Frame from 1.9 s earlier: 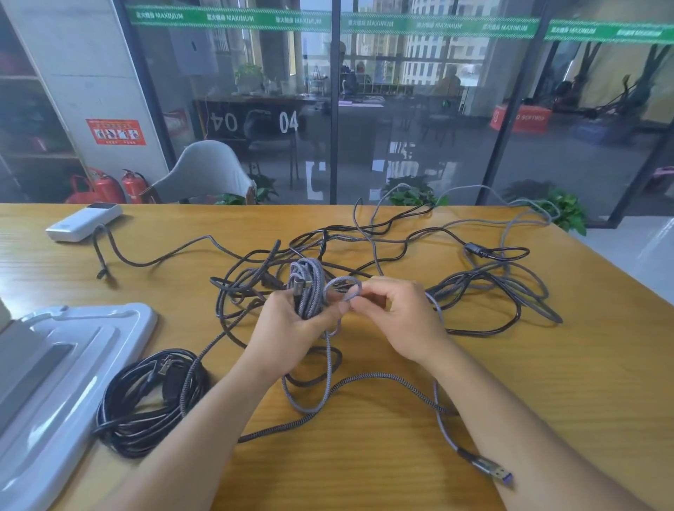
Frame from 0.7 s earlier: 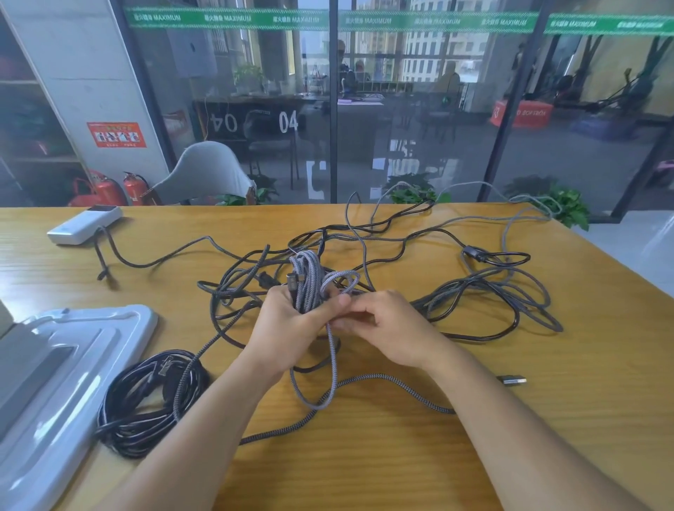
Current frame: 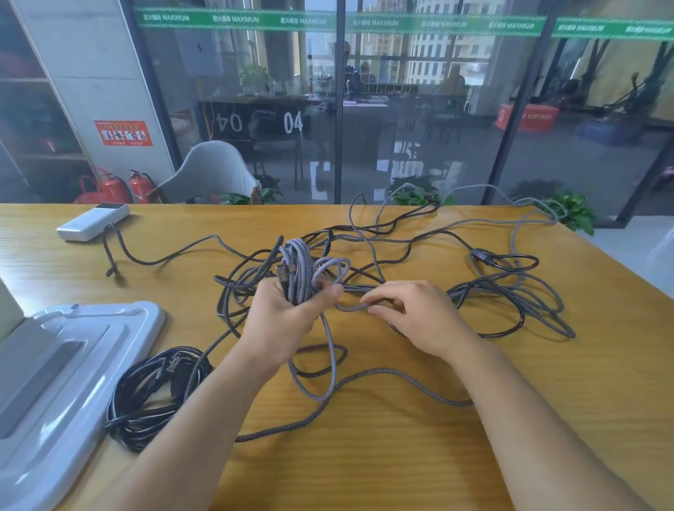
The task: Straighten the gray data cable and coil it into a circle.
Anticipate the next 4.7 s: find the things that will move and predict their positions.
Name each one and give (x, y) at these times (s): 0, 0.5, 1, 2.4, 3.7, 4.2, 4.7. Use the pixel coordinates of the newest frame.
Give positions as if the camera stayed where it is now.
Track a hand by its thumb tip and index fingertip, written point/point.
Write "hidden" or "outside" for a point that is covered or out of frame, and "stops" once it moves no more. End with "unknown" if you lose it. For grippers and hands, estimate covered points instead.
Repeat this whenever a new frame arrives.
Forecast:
gray braided data cable: (302, 279) (291, 266) (321, 289) (297, 282) (342, 306) (366, 324) (372, 323)
left hand: (337, 284)/(326, 297) (332, 273)/(319, 289) (361, 298)/(347, 308) (325, 277)/(325, 280) (358, 319)/(339, 335) (386, 322)/(359, 335) (397, 326)/(365, 352)
right hand: (369, 307)/(361, 301) (395, 286)/(388, 282) (365, 283)/(353, 276) (438, 264)/(419, 265) (364, 273)/(343, 238) (388, 254)/(373, 289) (397, 254)/(387, 288)

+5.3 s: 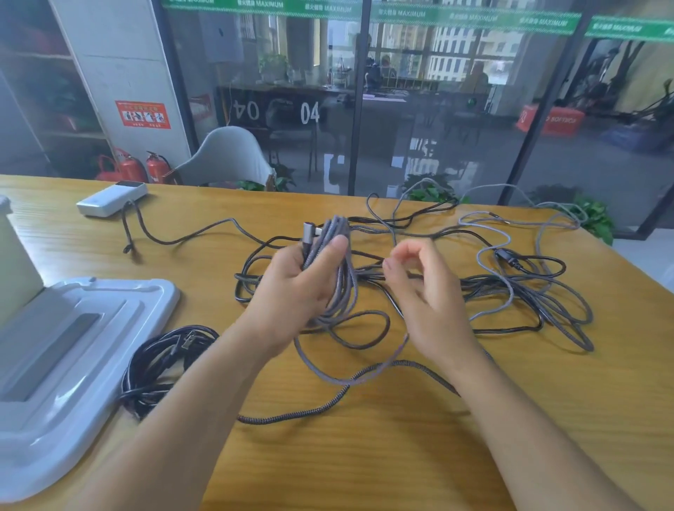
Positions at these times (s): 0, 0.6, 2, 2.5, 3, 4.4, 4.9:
gray braided data cable: (336, 279) (335, 274) (369, 281) (333, 273) (328, 277) (357, 294) (384, 311)
left hand: (342, 243)/(315, 283) (321, 231)/(315, 264) (392, 288)/(384, 320) (347, 264)/(336, 295) (345, 254)/(335, 284) (364, 268)/(335, 303) (403, 317)/(374, 329)
right hand: (387, 257)/(384, 261) (387, 315)/(389, 325) (397, 261)/(381, 261) (374, 283)/(369, 301) (350, 303)/(343, 311) (419, 301)/(457, 320) (419, 244)/(421, 281)

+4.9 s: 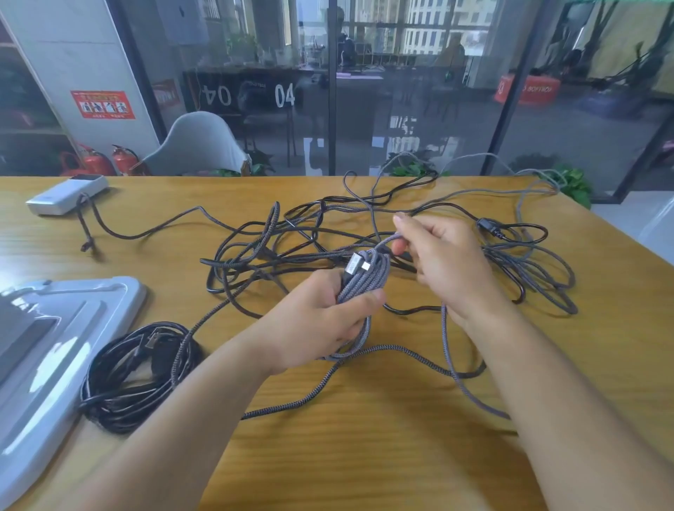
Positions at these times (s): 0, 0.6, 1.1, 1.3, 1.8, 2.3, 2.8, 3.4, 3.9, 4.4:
gray braided data cable: (361, 290) (312, 261) (298, 248) (294, 254) (300, 250) (302, 257) (311, 262) (363, 291) (351, 292) (352, 299)
left hand: (381, 294)/(351, 310) (328, 248)/(312, 284) (304, 218)/(308, 258) (290, 211)/(314, 263) (267, 197)/(284, 234) (273, 205)/(284, 238) (285, 212)/(291, 248) (358, 254)/(349, 296) (319, 219)/(368, 271) (333, 235)/(343, 260)
right hand: (394, 216)/(399, 256) (340, 263)/(340, 304) (290, 295)/(299, 349) (273, 335)/(299, 382) (392, 290)/(422, 318) (460, 228)/(480, 231) (432, 224)/(427, 231) (398, 213)/(383, 226) (399, 218)/(380, 237) (384, 217)/(341, 226)

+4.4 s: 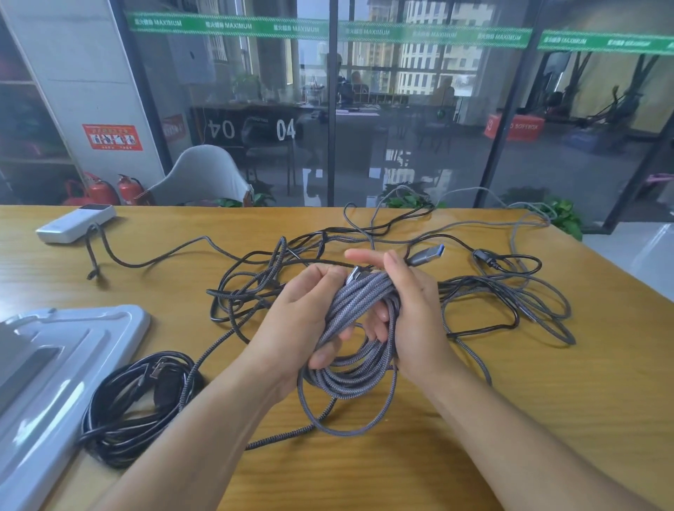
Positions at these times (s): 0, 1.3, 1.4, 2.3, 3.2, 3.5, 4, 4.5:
gray braided data cable: (356, 329) (358, 321) (348, 309) (335, 304) (314, 296) (304, 292) (293, 278) (333, 291)
left hand: (338, 267)/(347, 291) (347, 264)/(370, 275) (326, 253)/(348, 274) (316, 247)/(333, 276) (285, 241)/(300, 270) (266, 237)/(288, 261) (249, 222)/(269, 251) (286, 233)/(307, 260)
right hand: (386, 251)/(345, 258) (390, 243)/(359, 268) (409, 241)/(378, 262) (323, 302)/(330, 306) (409, 247)/(399, 281) (343, 319)/(348, 348) (369, 350)/(390, 372) (375, 293)/(373, 323)

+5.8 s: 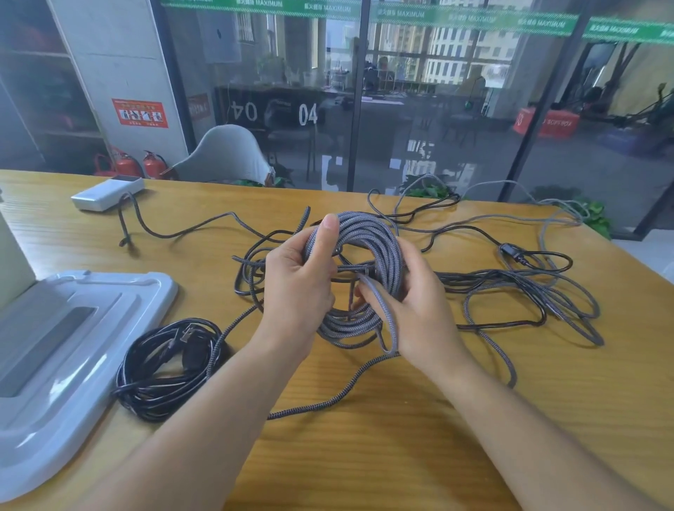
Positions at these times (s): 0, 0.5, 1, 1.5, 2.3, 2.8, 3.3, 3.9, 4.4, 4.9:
gray braided data cable: (357, 276) (353, 275) (361, 281) (358, 284) (332, 263) (318, 259) (319, 256) (326, 253) (338, 257) (353, 271)
left hand: (332, 217)/(338, 264) (332, 216)/(330, 266) (340, 220)/(351, 260) (336, 222)/(347, 265) (301, 205)/(314, 247) (285, 204)/(296, 248) (283, 197)/(297, 236) (274, 198)/(300, 219) (292, 198)/(319, 220) (320, 211)/(343, 232)
right hand: (355, 275)/(367, 239) (361, 278)/(354, 264) (374, 316)/(361, 238) (359, 313)/(352, 291) (455, 230)/(447, 226) (433, 236)/(407, 264) (476, 207)/(463, 254) (390, 284)/(396, 245) (349, 302)/(341, 280) (358, 297)/(349, 289)

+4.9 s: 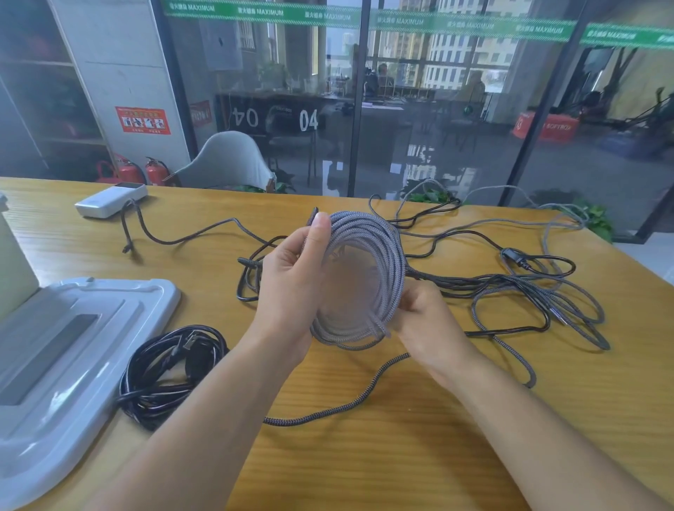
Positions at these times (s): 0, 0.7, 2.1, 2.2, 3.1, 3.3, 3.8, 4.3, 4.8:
gray braided data cable: (356, 277) (345, 276) (358, 284) (362, 285) (374, 310) (366, 313) (357, 312) (360, 311) (347, 304)
left hand: (323, 217)/(346, 239) (317, 215)/(324, 258) (324, 220)/(346, 253) (328, 222)/(351, 259) (399, 292)/(377, 251) (393, 277)/(373, 259) (393, 281)/(362, 257) (388, 279)/(366, 263) (377, 267)/(357, 258)
right hand: (361, 303)/(352, 295) (346, 305)/(353, 256) (400, 259)/(398, 280) (400, 261)/(391, 259) (391, 266)/(389, 275) (405, 258)/(380, 272) (391, 285)/(390, 290) (400, 271)/(391, 269) (392, 269)/(382, 266)

